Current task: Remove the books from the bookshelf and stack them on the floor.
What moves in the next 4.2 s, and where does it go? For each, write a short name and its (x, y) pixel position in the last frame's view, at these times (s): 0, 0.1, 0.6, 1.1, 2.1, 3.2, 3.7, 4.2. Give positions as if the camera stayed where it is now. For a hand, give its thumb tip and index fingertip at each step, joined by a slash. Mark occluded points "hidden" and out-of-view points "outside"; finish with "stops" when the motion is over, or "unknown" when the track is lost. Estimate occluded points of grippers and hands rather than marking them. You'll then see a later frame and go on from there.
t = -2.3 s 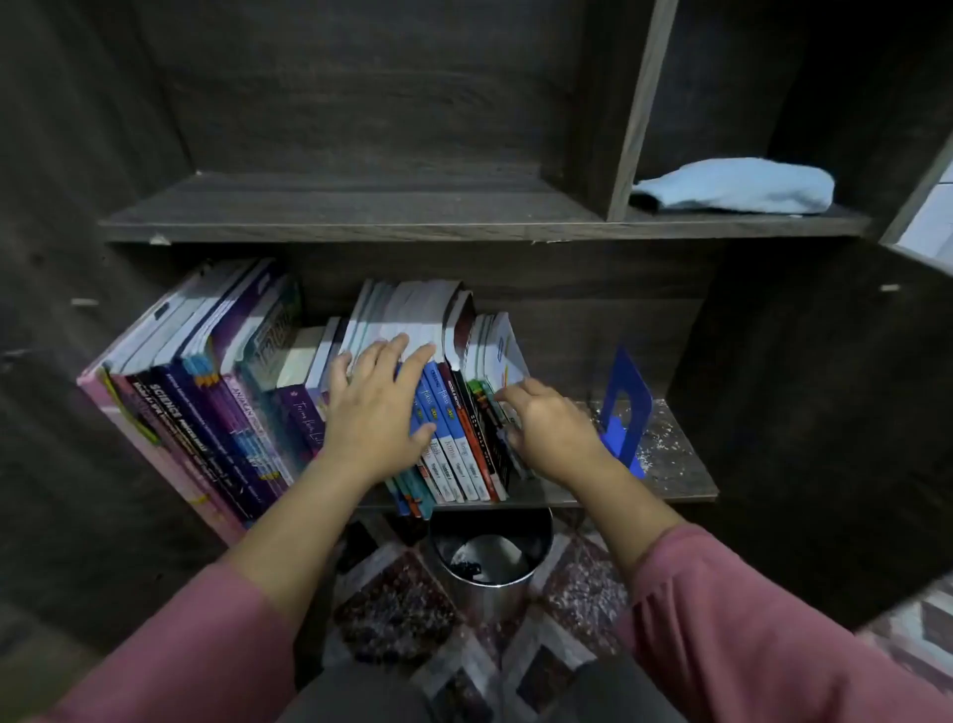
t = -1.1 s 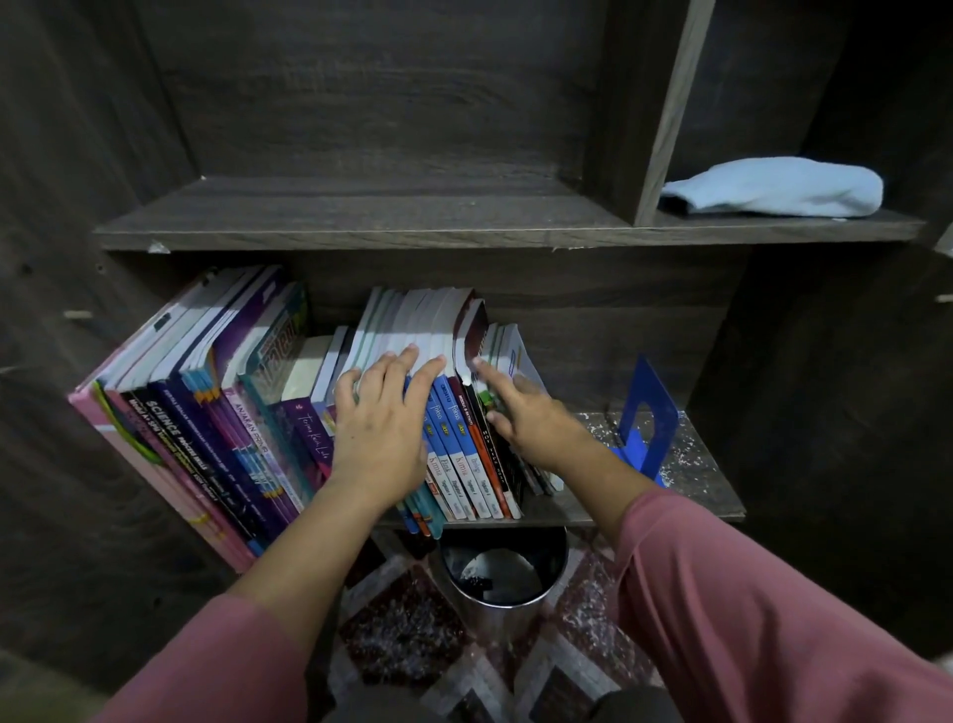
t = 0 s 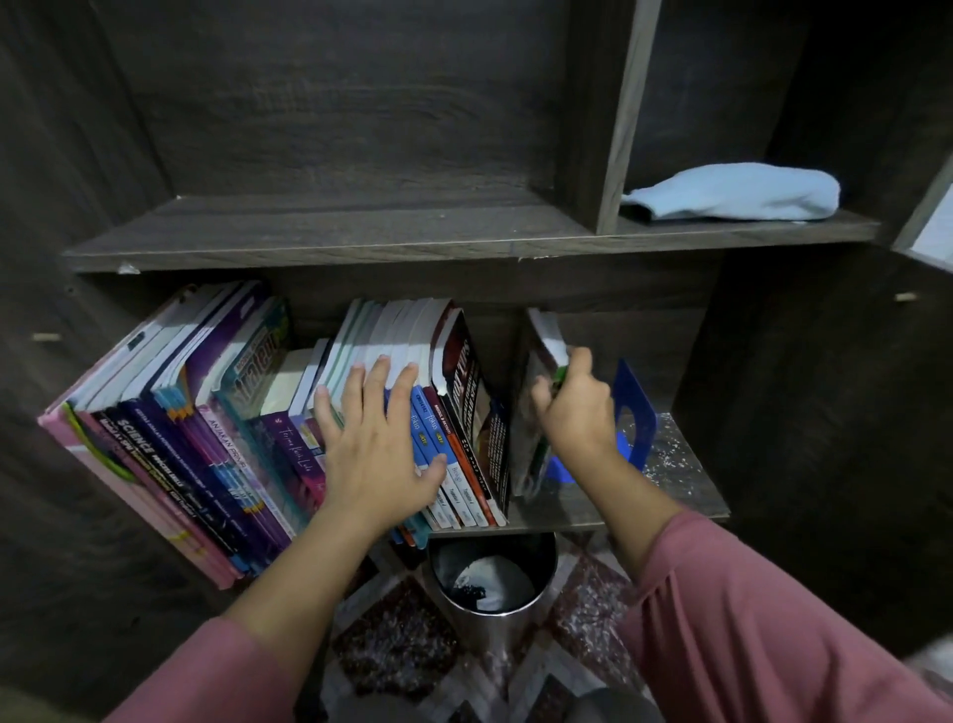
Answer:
bunch of small comic books: (536, 400) (550, 395) (682, 493) outside outside outside stops
left hand: (446, 456)/(405, 370) (482, 455)/(428, 379) (586, 520)/(603, 452) (821, 707)/(856, 705) outside (772, 673)/(776, 617) (458, 472)/(446, 411) (391, 453)/(375, 367)
right hand: (545, 377)/(565, 359) (570, 368)/(600, 348) (694, 452)/(766, 409) outside/(901, 715) outside outside/(871, 685) (570, 483)/(566, 440) (469, 423)/(424, 349)

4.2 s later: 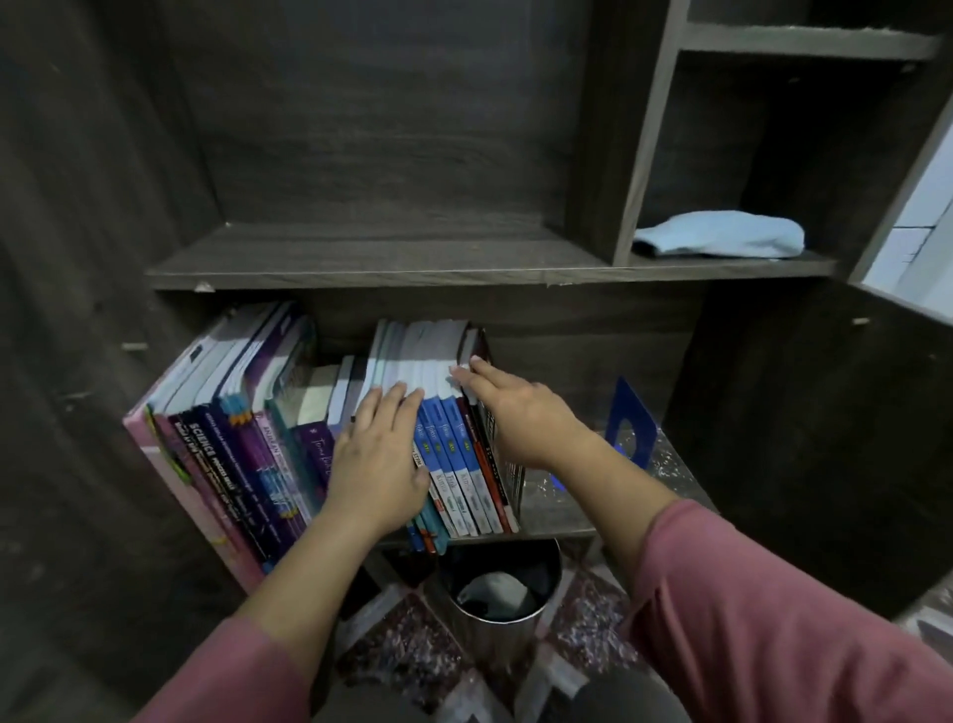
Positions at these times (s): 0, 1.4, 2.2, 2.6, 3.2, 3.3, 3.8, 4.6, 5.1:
bunch of orange and black books: (488, 440) (609, 406) outside outside outside outside outside stops
left hand: (429, 456)/(414, 378) (579, 502)/(548, 408) outside outside outside outside outside (583, 503)/(582, 464) (426, 447)/(404, 371)
right hand: (496, 430)/(456, 363) (668, 393)/(663, 368) outside outside outside outside outside (689, 536)/(679, 492) (494, 438)/(481, 404)

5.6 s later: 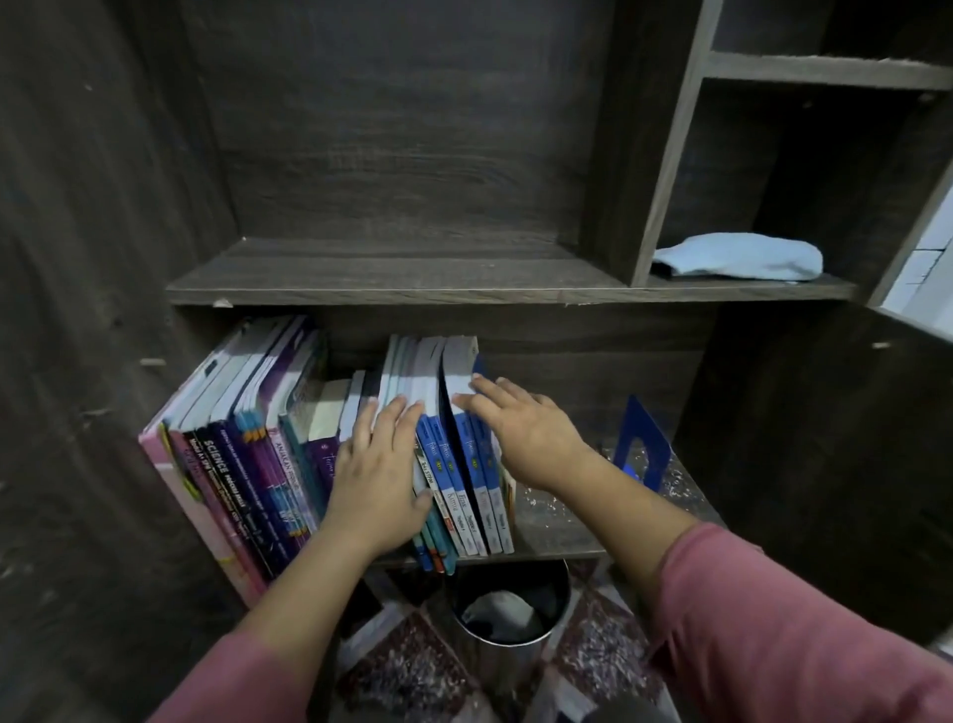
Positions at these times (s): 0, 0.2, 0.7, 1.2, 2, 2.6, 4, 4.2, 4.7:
pair of blue and white textbooks: (481, 455) (499, 448) (514, 445) (657, 476) outside outside outside stops
left hand: (436, 483)/(414, 395) (437, 485)/(414, 396) (463, 488)/(416, 408) (595, 518)/(598, 453) outside outside (661, 578)/(648, 533) (561, 512)/(541, 460) (385, 474)/(389, 391)
right hand: (506, 430)/(457, 385) (535, 420)/(496, 385) (550, 399)/(521, 390) (779, 478)/(770, 429) outside outside (755, 605)/(747, 555) (652, 538)/(644, 490) (483, 447)/(448, 380)

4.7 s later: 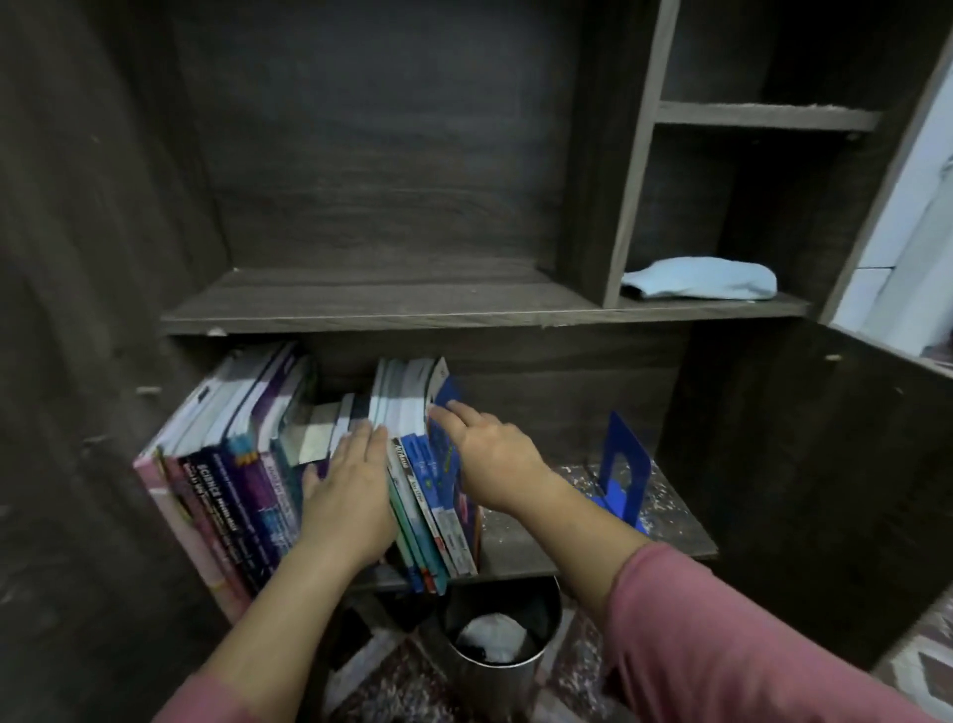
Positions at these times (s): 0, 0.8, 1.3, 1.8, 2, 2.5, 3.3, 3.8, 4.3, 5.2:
pair of blue and white textbooks: (444, 477) (458, 465) (529, 447) (794, 592) outside outside outside outside stops
left hand: (373, 494)/(376, 412) (374, 519)/(372, 415) (541, 535)/(473, 463) (718, 545)/(736, 514) (853, 667)/(879, 663) outside outside outside/(791, 709) (588, 574)/(578, 531) (375, 498)/(356, 421)
right hand: (469, 464)/(433, 400) (484, 426)/(434, 399) (574, 380)/(555, 356) (804, 594)/(796, 535) outside outside outside outside (661, 577)/(653, 534) (430, 471)/(387, 415)

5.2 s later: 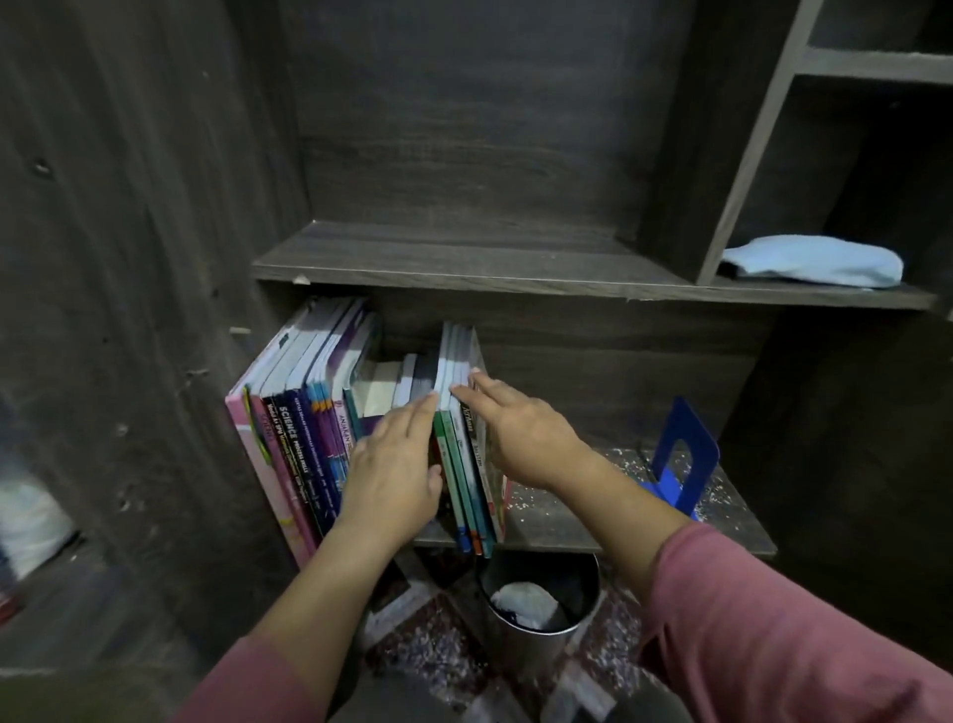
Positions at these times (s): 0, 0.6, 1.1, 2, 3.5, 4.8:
bunch of white and teal workbooks: (476, 455) (511, 436) (559, 382) outside outside outside
bunch of green workbooks: (453, 462) (453, 462) (453, 462) (453, 462) hidden (467, 442)
left hand: (441, 457)/(427, 380) (437, 458)/(426, 382) (554, 497)/(511, 408) outside outside (448, 469)/(416, 390)
right hand: (493, 437)/(455, 378) (552, 414)/(510, 378) (645, 371)/(636, 343) outside outside (482, 439)/(464, 371)

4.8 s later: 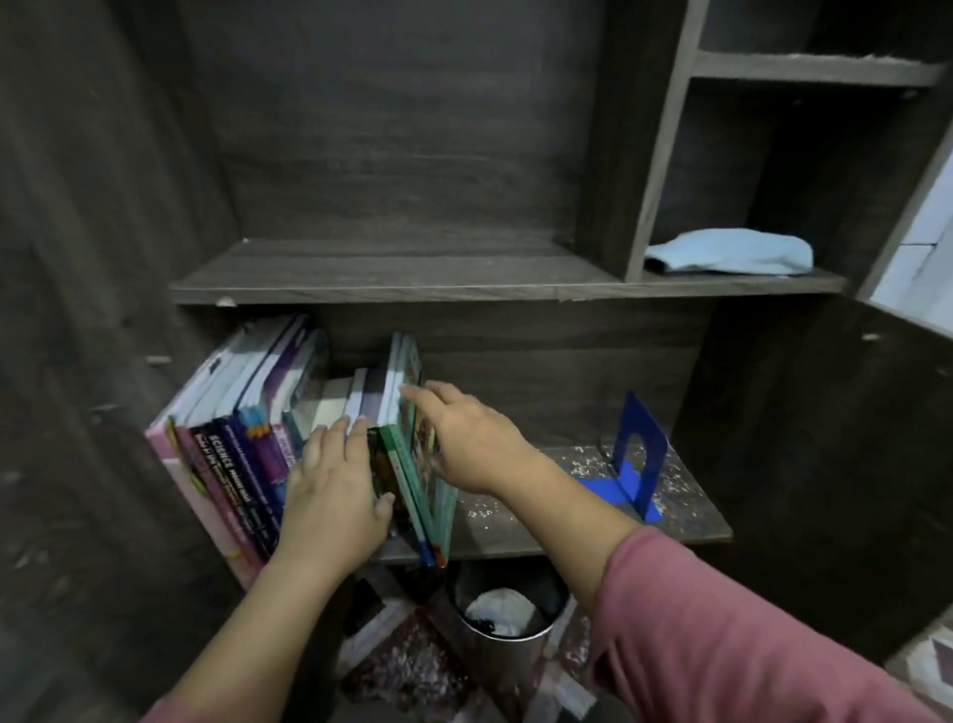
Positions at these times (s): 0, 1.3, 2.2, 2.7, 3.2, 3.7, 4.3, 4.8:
bunch of green workbooks: (417, 455) (597, 535) outside outside outside outside outside hidden
left hand: (395, 484)/(357, 406) (539, 505)/(543, 481) outside outside outside outside (789, 694)/(778, 646) (552, 484)/(536, 429)
right hand: (428, 450)/(406, 382) (687, 529)/(675, 489) outside outside outside outside outside/(867, 707) (616, 502)/(613, 466)

